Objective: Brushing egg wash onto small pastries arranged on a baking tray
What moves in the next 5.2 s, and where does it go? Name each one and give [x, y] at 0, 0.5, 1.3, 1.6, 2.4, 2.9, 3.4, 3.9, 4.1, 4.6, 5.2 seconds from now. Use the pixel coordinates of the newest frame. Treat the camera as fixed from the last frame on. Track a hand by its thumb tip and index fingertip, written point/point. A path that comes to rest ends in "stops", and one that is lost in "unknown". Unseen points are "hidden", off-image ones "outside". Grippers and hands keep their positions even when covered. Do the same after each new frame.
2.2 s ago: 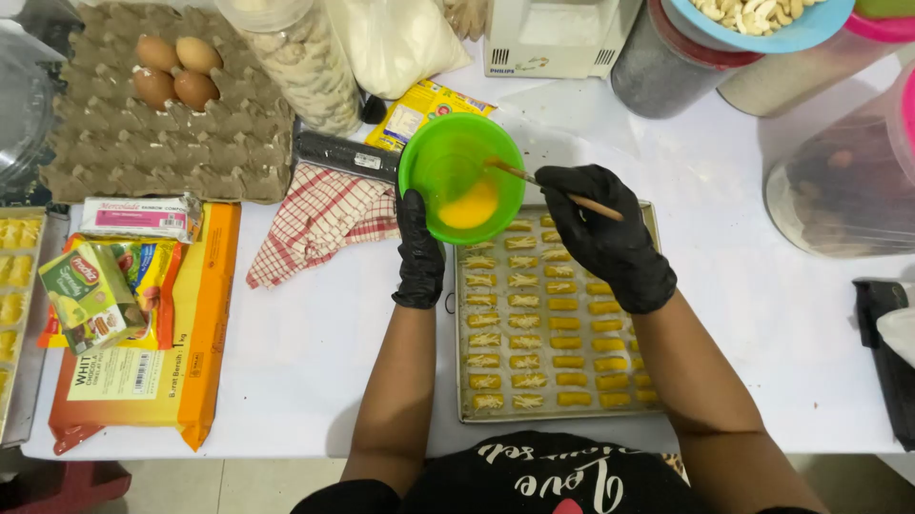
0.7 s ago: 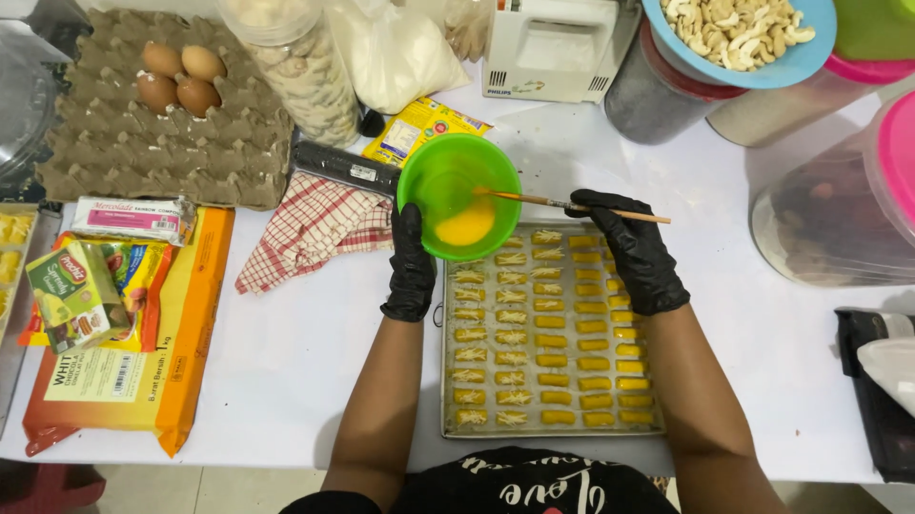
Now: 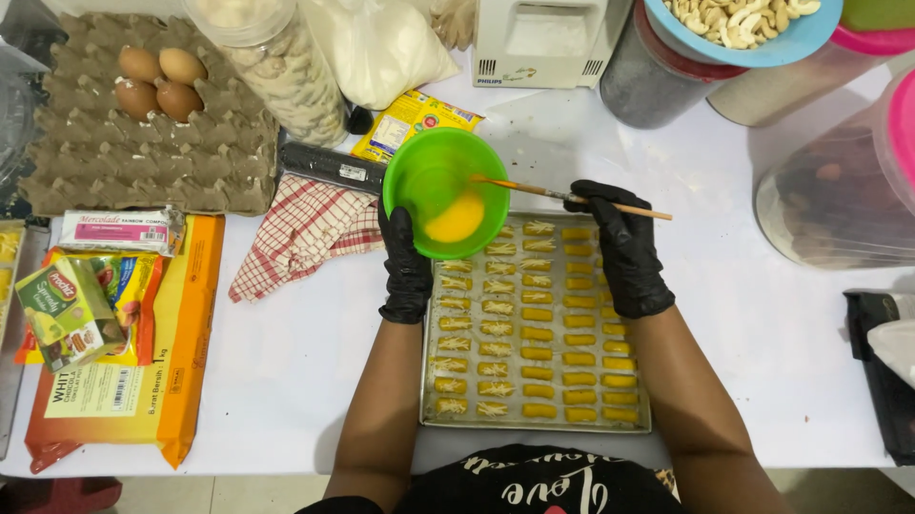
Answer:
wooden-handled pastry brush: [570, 197] [587, 194] [626, 201] [690, 207] [677, 237] [678, 238] [686, 237] [695, 239] [708, 242] [682, 249] [687, 250]
right hand: [596, 200]/[586, 190] [621, 189]/[601, 180] [653, 195]/[637, 184] [734, 216]/[722, 209] [704, 223]/[690, 228] [707, 224]/[692, 229] [713, 227]/[697, 230] [716, 227]/[704, 230] [729, 233]/[719, 233] [699, 247]/[687, 242] [704, 246]/[698, 239]

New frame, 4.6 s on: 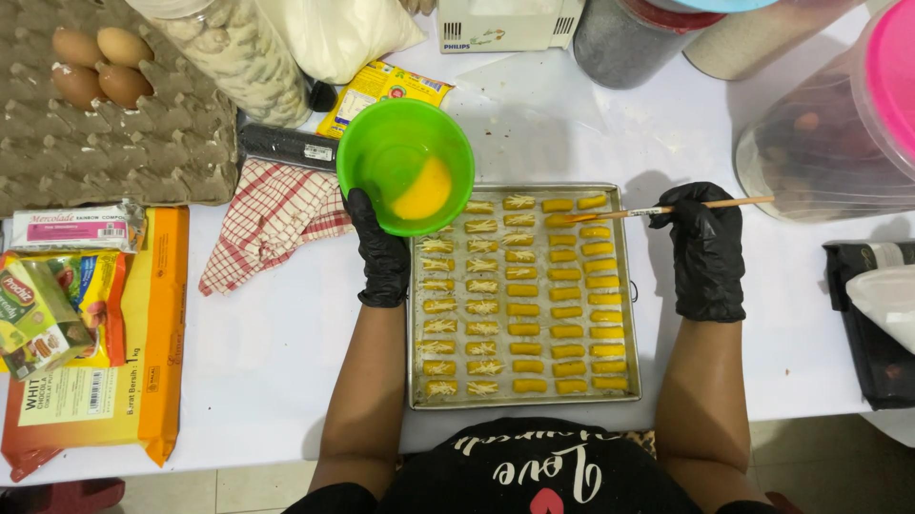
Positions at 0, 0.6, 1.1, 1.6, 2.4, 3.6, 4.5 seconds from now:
wooden-handled pastry brush: [662, 210] [667, 211] [664, 212] [670, 214] [686, 214] [697, 218] [672, 220]
right hand: [678, 207]/[667, 203] [684, 206]/[677, 199] [682, 205]/[675, 200] [685, 209]/[680, 204] [703, 211]/[701, 204] [722, 212]/[716, 211] [689, 207]/[682, 205]

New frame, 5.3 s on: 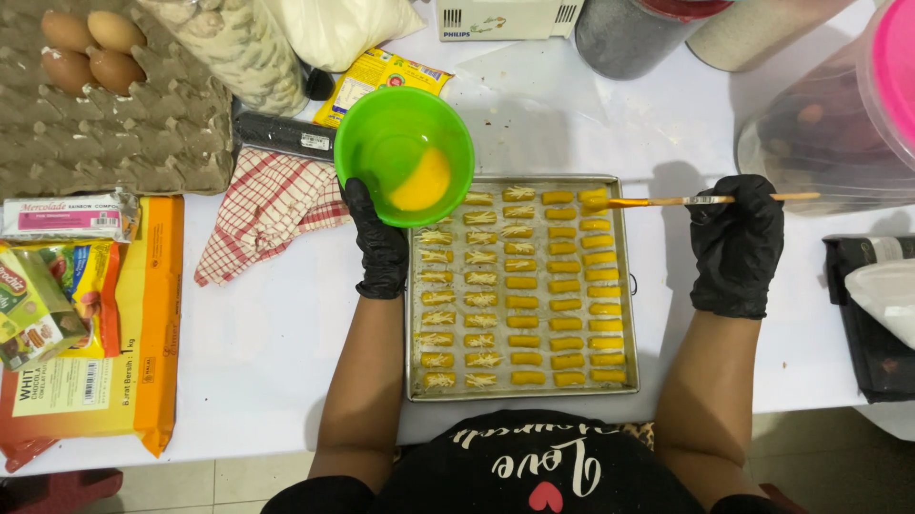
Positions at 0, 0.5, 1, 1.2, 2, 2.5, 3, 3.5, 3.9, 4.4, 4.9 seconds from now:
wooden-handled pastry brush: [701, 200] [746, 178] [729, 203] [728, 203] [818, 163] [549, 175] [508, 178] [541, 170] [585, 177] [691, 249] [666, 252]
right hand: [745, 191]/[736, 195] [798, 193]/[788, 188] [770, 204]/[758, 221] [760, 208]/[758, 224] [879, 169]/[868, 166] [553, 156]/[544, 152] [490, 179]/[485, 166] [541, 166]/[534, 153] [604, 178]/[602, 170] [696, 249]/[691, 242] [667, 249]/[662, 242]

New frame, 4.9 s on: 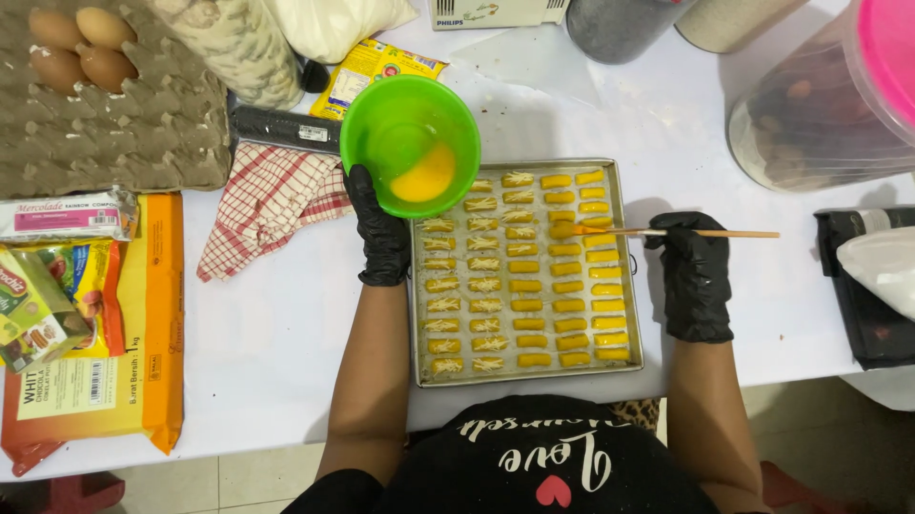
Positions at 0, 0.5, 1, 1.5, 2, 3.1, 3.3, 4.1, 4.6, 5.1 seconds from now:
wooden-handled pastry brush: [665, 231] [693, 234] [691, 236] [675, 233] [674, 230] [469, 149] [468, 150] [470, 151] [469, 151] [463, 159]
left hand: [357, 164]/[353, 148] [359, 172]/[354, 158] [358, 174]/[355, 150] [357, 177]/[351, 154] [357, 180]/[349, 158] [343, 173]/[355, 150] [340, 172]/[351, 146] [345, 170]/[354, 146] stops
right hand: [666, 229]/[660, 221] [670, 230]/[668, 221] [693, 241]/[689, 225] [678, 241]/[673, 226] [676, 231]/[670, 218] [545, 194]/[539, 191] [557, 236]/[544, 226] [569, 220]/[548, 217] [571, 218]/[547, 216] [456, 164]/[452, 122]

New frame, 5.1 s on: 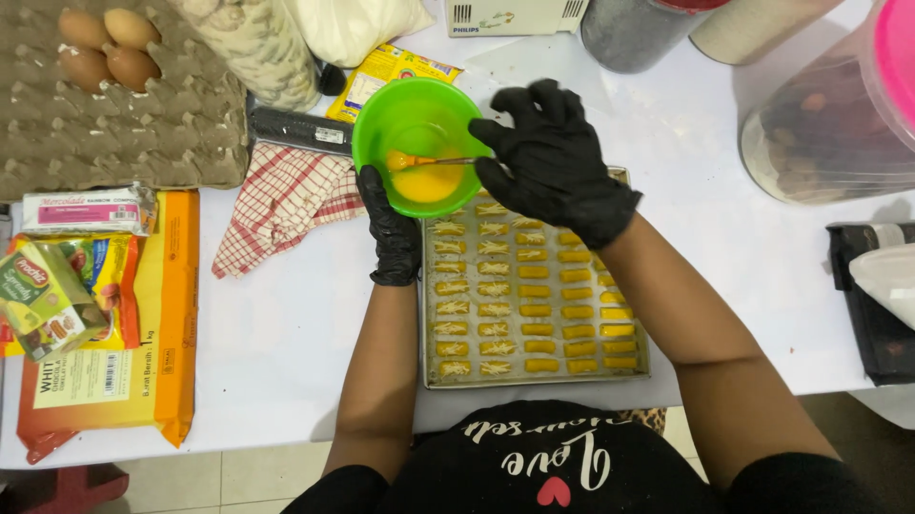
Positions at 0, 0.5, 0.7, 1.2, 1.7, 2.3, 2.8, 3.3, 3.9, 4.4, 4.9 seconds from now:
wooden-handled pastry brush: [485, 160] [483, 160] [484, 159] [492, 158] [492, 140] [506, 167] [523, 142] [642, 140] [690, 255] [715, 260] [717, 251]
right hand: [479, 165]/[476, 124] [477, 150]/[490, 135] [489, 138]/[504, 125] [583, 185]/[586, 131] [477, 146]/[479, 127] [484, 169]/[480, 153] [508, 154]/[517, 128] [657, 138]/[644, 131] [703, 249]/[697, 247] [716, 257]/[711, 250] [718, 239]/[712, 241]

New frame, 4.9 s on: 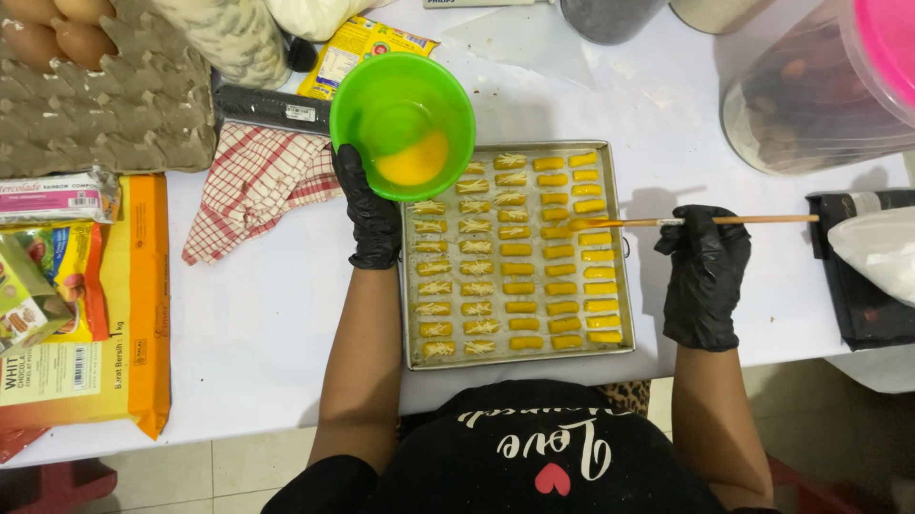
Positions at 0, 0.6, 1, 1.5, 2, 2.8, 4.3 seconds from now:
wooden-handled pastry brush: [691, 221] [673, 215] [698, 217] [666, 228] [696, 233] [682, 236] [665, 236]
left hand: [347, 152]/[341, 130] [346, 166]/[341, 150] [350, 159]/[340, 139] [349, 156]/[339, 137] [349, 156]/[339, 135] [349, 158]/[339, 139] [346, 154]/[342, 130]
right hand: [691, 210]/[685, 212] [670, 202]/[665, 206] [697, 209]/[688, 205] [662, 219]/[653, 219] [684, 226]/[673, 224] [676, 242]/[675, 231] [662, 242]/[662, 230]

